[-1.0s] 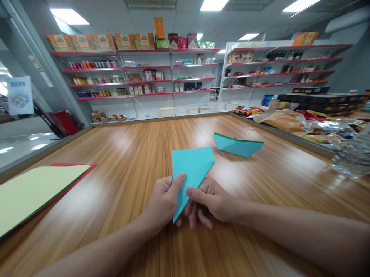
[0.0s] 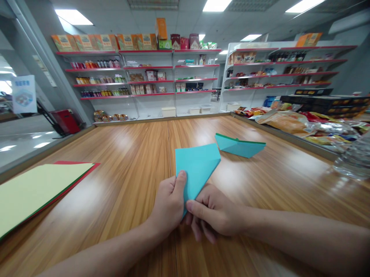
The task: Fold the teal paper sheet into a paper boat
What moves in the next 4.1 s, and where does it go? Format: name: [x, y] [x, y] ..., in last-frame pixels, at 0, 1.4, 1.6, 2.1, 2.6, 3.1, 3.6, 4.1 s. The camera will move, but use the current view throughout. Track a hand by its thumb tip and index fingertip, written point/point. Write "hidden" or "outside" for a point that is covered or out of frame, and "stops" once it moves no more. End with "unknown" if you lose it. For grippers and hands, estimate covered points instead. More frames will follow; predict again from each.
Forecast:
folded teal paper sheet: [194, 169] [183, 163] [187, 163] [193, 165] [195, 170] [200, 171] [195, 171] [199, 173]
left hand: [185, 171]/[183, 196] [176, 159]/[175, 179] [178, 158]/[175, 179] [180, 159]/[179, 182] [181, 160]/[179, 184] [185, 159]/[181, 182] stops
right hand: [186, 202]/[193, 229] [177, 211]/[186, 235] [176, 214]/[188, 236] [186, 209]/[193, 225] [185, 208]/[194, 227] [189, 199]/[196, 224] [196, 188]/[198, 214] [197, 192]/[200, 219]

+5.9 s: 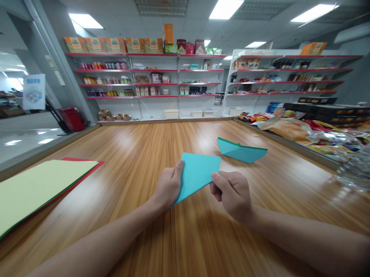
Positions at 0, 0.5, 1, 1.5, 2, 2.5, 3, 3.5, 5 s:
folded teal paper sheet: [195, 172] [194, 172] [197, 174] [198, 174] [200, 177] [201, 177] [201, 177] [195, 173] [189, 168]
left hand: [186, 162]/[176, 180] [184, 162]/[178, 183] [187, 164]/[185, 189] [186, 164]/[186, 190] [187, 166]/[185, 193] [191, 167]/[186, 191] [188, 166]/[185, 191] [182, 166]/[181, 189] [175, 166]/[179, 186]
right hand: [214, 175]/[214, 198] [207, 182]/[202, 198] [203, 190]/[202, 207] [199, 200]/[204, 219] [199, 205]/[204, 229] [194, 212]/[195, 233] [191, 216]/[198, 239] [188, 218]/[195, 237] [187, 225]/[193, 242]

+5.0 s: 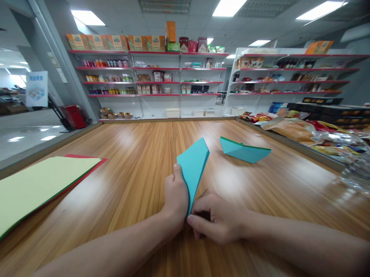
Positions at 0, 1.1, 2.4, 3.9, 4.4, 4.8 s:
folded teal paper sheet: [194, 166] [205, 172] [205, 175] [197, 171] [203, 173] [199, 172]
left hand: [180, 164]/[183, 184] [193, 163]/[189, 186] [191, 162]/[187, 185] [188, 159]/[181, 178] [188, 161]/[186, 181] [184, 161]/[183, 180]
right hand: [192, 222]/[198, 239] [196, 216]/[204, 235] [199, 198]/[200, 218] [202, 186]/[205, 205] [205, 190]/[208, 212] [204, 188]/[207, 207]

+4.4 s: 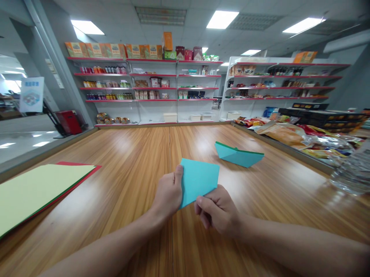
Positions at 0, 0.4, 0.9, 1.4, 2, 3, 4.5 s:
right hand: [197, 197]/[200, 220] [197, 194]/[200, 214] [201, 194]/[203, 216] [202, 190]/[204, 211] [205, 187]/[205, 210] [203, 195]/[205, 222] [193, 212]/[202, 230]

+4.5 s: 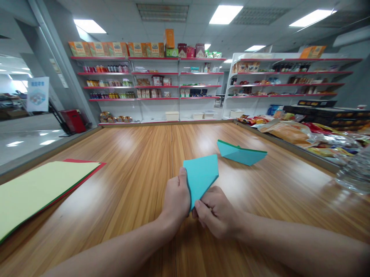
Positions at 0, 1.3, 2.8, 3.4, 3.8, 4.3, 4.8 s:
folded teal paper sheet: [199, 175] [197, 174] [188, 167] [196, 173] [198, 176] [196, 178] [192, 173]
left hand: [185, 167]/[186, 190] [186, 166]/[183, 188] [174, 163]/[175, 183] [181, 163]/[180, 185] [185, 163]/[181, 185] [185, 165]/[179, 184] [182, 161]/[175, 180]
right hand: [195, 207]/[204, 225] [191, 213]/[199, 231] [189, 226]/[199, 232] [192, 209]/[201, 226] [194, 205]/[200, 220] [197, 196]/[202, 212] [201, 186]/[206, 198]

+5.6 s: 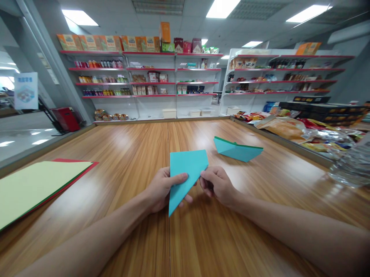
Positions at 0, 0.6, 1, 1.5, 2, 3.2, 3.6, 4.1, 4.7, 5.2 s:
folded teal paper sheet: [184, 172] [182, 173] [182, 173] [190, 167] [188, 164] [180, 162] [173, 158] [181, 163] [189, 171] [190, 173]
left hand: [189, 175]/[191, 177] [188, 175]/[189, 178] [185, 168]/[183, 179] [183, 166]/[180, 186] [177, 167]/[180, 186] [191, 174]/[184, 191] [188, 173]/[180, 190] [192, 173]/[186, 193] [191, 169]/[184, 190] [192, 170]/[184, 190]
right hand: [201, 170]/[204, 187] [202, 168]/[202, 183] [201, 167]/[200, 184] [192, 181]/[198, 200] [185, 198]/[191, 219] [190, 206]/[196, 222] [191, 204]/[196, 218] [189, 202]/[191, 222] [189, 211]/[194, 227] [189, 204]/[195, 219]

